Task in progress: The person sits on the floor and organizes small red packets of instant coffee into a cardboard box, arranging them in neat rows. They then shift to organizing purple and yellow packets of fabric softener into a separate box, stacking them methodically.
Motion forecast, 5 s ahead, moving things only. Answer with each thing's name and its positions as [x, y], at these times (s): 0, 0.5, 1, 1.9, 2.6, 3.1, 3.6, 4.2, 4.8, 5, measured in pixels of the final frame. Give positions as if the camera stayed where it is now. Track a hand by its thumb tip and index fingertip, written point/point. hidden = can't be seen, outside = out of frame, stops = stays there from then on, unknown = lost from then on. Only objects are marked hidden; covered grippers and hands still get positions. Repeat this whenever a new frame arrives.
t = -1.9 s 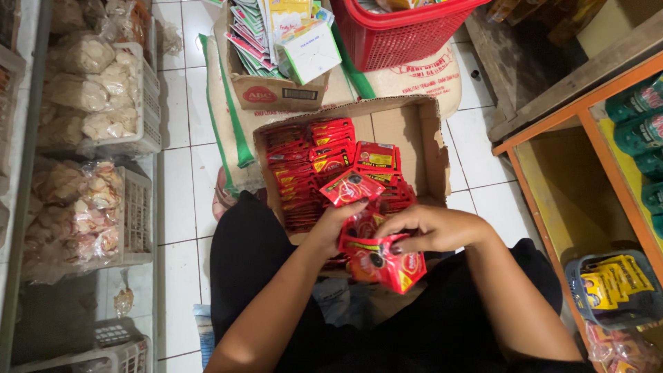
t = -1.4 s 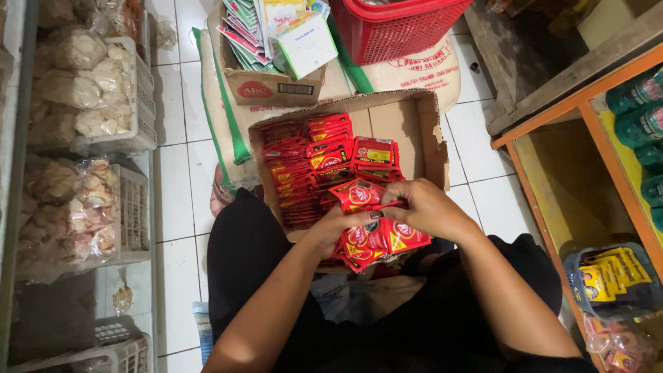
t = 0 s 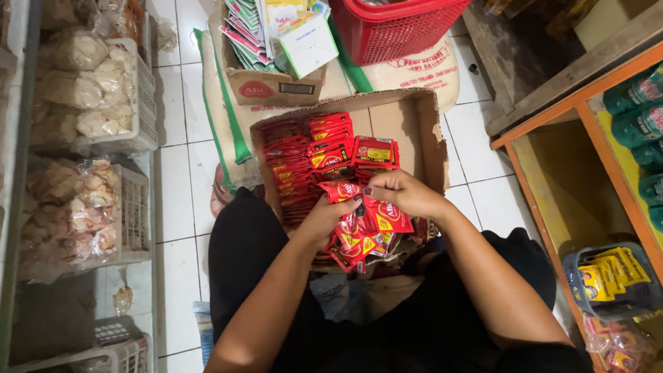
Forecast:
bunch of red sachets: [360, 221] [347, 219] [346, 233] [335, 198] [339, 195] [341, 197] [343, 197] [336, 204] [341, 206] [342, 206]
single red sachet: hidden [385, 213] [400, 215] [451, 141] [369, 153] [366, 155] [367, 146] [395, 155] [372, 145] [362, 145]
left hand: [357, 200]/[360, 194] [352, 193]/[354, 186] [362, 218]/[365, 201] [328, 196]/[328, 182] [334, 187]/[337, 181] [337, 191]/[341, 183] [338, 191]/[342, 182] [326, 178]/[340, 180] [336, 182]/[347, 185] [337, 183]/[346, 184]
right hand: [370, 193]/[370, 201] [377, 202]/[372, 197] [393, 213]/[385, 202] [464, 136]/[463, 131] [387, 152]/[378, 147] [390, 162]/[380, 152] [375, 163]/[367, 147] [398, 145]/[395, 133] [387, 149]/[384, 134] [372, 146]/[367, 131]

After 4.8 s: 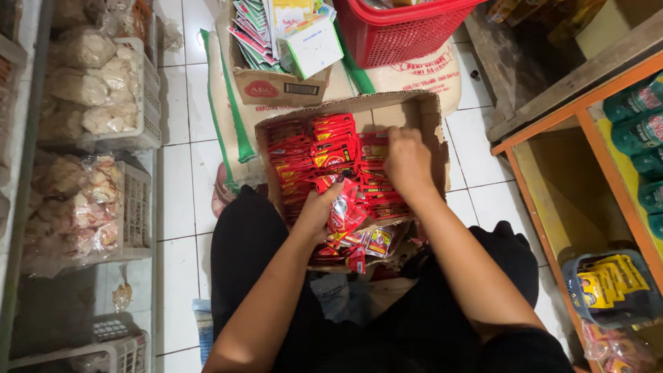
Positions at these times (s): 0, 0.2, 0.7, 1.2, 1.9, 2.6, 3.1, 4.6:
bunch of red sachets: [345, 205] [346, 205] [347, 206] [355, 203] [360, 204] [355, 202] [359, 214] [358, 184]
left hand: [341, 181]/[352, 185] [341, 182]/[350, 183] [345, 184]/[354, 187] [360, 200]/[370, 196] [323, 175]/[346, 168] [305, 168]/[357, 167] [324, 173]/[370, 189] [343, 185]/[350, 174]
right hand: [392, 149]/[390, 134] [377, 146]/[372, 131] [368, 157]/[368, 144] [368, 172]/[357, 154] [382, 196]/[365, 178] [383, 197]/[378, 188] [363, 205]/[355, 191] [371, 175]/[376, 148]

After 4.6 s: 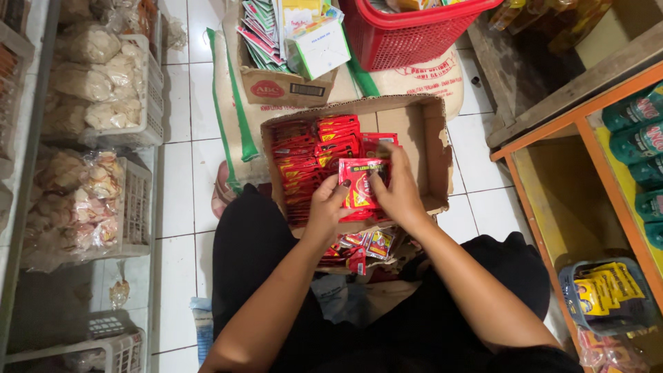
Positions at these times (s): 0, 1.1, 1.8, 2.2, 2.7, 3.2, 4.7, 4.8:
bunch of red sachets: [360, 184] [367, 200] [354, 179] [364, 185] [376, 234] [380, 232] [386, 241] [384, 241]
left hand: [346, 186]/[352, 174] [347, 188]/[351, 187] [340, 179]/[347, 174] [357, 186]/[363, 174] [370, 220]/[364, 211] [367, 212]/[368, 219] [372, 248]/[376, 235] [369, 244]/[366, 232]
right hand: [373, 175]/[379, 149] [391, 198]/[386, 188] [372, 179]/[370, 157] [366, 187]/[372, 176] [379, 220]/[377, 220] [379, 213]/[376, 215] [394, 242]/[389, 233] [388, 241]/[388, 235]

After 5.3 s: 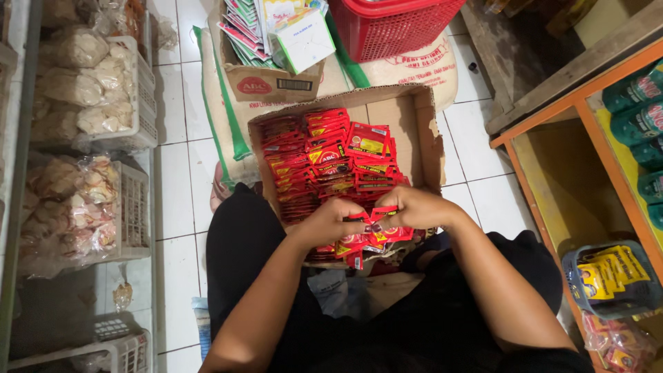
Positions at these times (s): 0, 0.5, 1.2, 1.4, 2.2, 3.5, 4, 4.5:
bunch of red sachets: [373, 230] [370, 216] [361, 223] [355, 230] [319, 189] [328, 177] [331, 162] [331, 183]
single red sachet: hidden [394, 208] [387, 218] [380, 222] [388, 160] [369, 138] [369, 134] [370, 140]
left hand: [366, 230]/[362, 232] [364, 213]/[366, 214] [365, 234]/[357, 218] [359, 239]/[359, 229] [321, 170]/[323, 180] [319, 174]/[320, 166] [322, 173]/[317, 161] [329, 183]/[330, 173]
right hand: [380, 230]/[381, 226] [383, 212]/[380, 211] [379, 229]/[376, 216] [377, 232]/[373, 223] [387, 163]/[383, 159] [361, 158]/[351, 138] [379, 153]/[371, 144] [350, 261]/[359, 253]

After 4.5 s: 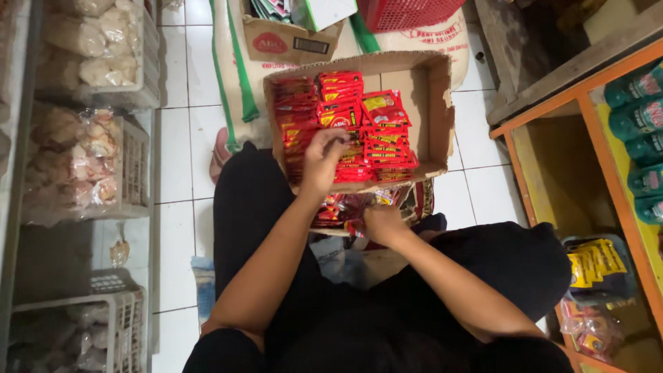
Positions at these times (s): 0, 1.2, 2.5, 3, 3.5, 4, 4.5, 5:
left hand: [342, 143]/[344, 134] [322, 165]/[326, 159] [341, 134]/[358, 129] [338, 131]/[359, 124] [341, 140]/[350, 132] [337, 139]/[342, 128] [346, 144]/[350, 135] [343, 143]/[341, 135]
right hand: [355, 226]/[364, 220] [331, 217]/[330, 214] [378, 141]/[371, 120] [389, 125]/[390, 119] [409, 111]/[401, 102] [387, 133]/[382, 119] [381, 147]/[377, 133] [374, 143]/[373, 135]

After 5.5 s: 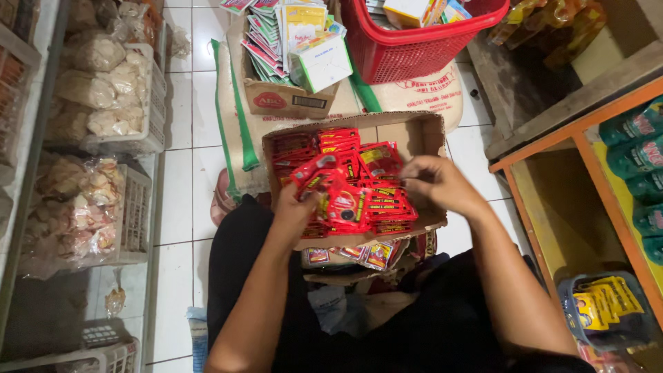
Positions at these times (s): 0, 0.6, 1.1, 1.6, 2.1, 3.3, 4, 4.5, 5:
bunch of red sachets: [334, 192] [323, 186] [335, 187] [334, 183] [344, 191] [329, 179] [332, 175] [344, 201] [348, 206]
single red sachet: hidden hidden hidden [386, 158] [376, 149] stops
single red sachet: hidden hidden hidden hidden hidden hidden [384, 170] [381, 189] [373, 188]
left hand: [321, 190]/[323, 176] [323, 190]/[321, 178] [332, 191]/[340, 185] [327, 186]/[337, 175] [337, 184]/[350, 177] [322, 181]/[333, 176] [329, 184]/[339, 178] [349, 203]/[347, 187] [344, 195]/[327, 171]
right hand: [402, 188]/[398, 178] [396, 158]/[391, 149] [350, 202]/[366, 174] [398, 158]/[400, 149] [361, 211]/[359, 202] [384, 162]/[374, 162] [394, 163]/[398, 160] [388, 177]/[382, 167] [388, 197]/[372, 167]

